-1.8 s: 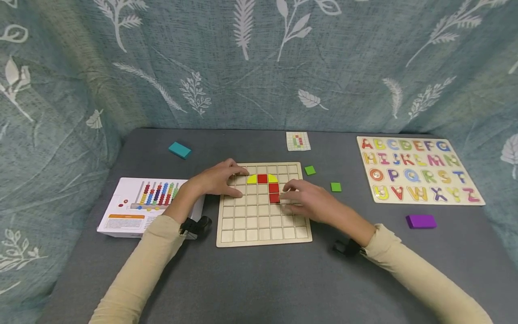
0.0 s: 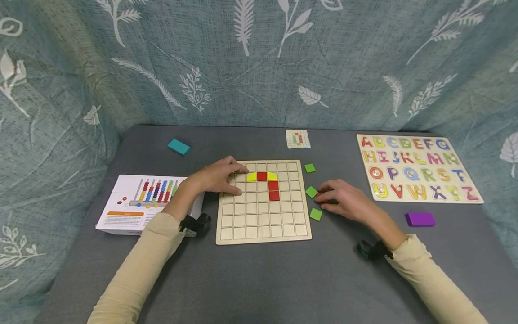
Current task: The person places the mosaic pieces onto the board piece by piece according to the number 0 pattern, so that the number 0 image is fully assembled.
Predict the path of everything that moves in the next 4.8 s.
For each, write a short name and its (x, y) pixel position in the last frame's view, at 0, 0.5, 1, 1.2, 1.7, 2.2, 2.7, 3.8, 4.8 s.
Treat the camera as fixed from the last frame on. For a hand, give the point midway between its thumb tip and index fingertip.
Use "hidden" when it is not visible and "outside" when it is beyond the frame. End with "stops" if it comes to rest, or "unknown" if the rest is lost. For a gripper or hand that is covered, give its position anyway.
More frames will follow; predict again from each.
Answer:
red square tile: (321, 197) (321, 197) (320, 195) (312, 198) (288, 205) (275, 207) stops
right hand: (307, 203) (308, 204) (307, 202) (300, 205) (276, 212) (261, 211) stops

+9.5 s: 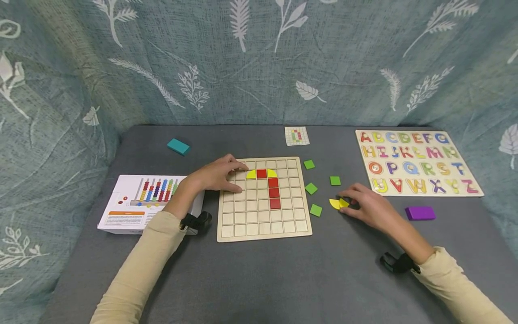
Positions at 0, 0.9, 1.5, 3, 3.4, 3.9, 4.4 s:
yellow quarter-circle tile: (343, 203) (344, 203) (346, 201) (278, 214) (276, 216) stops
right hand: (326, 202) (327, 202) (330, 202) (266, 215) (265, 217) stops

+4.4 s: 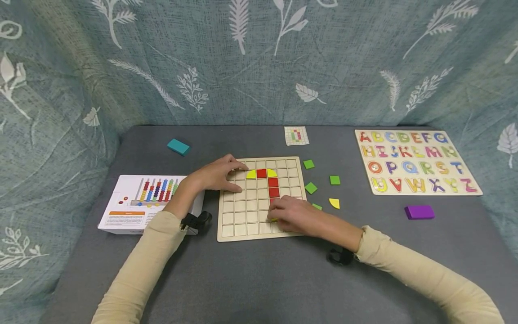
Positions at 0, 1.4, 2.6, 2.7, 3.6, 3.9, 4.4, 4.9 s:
right hand: (263, 219) (264, 220) (301, 201) (302, 200) (314, 183) stops

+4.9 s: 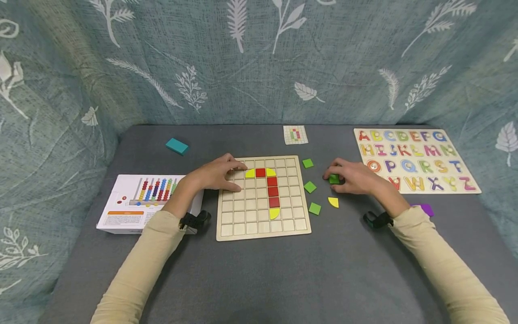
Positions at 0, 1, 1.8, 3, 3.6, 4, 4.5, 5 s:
green square tile: (334, 179) (334, 180) (336, 179) (260, 214) stops
right hand: (316, 183) (317, 183) (318, 183) (248, 216) (248, 218) (249, 217) (251, 217) (254, 219)

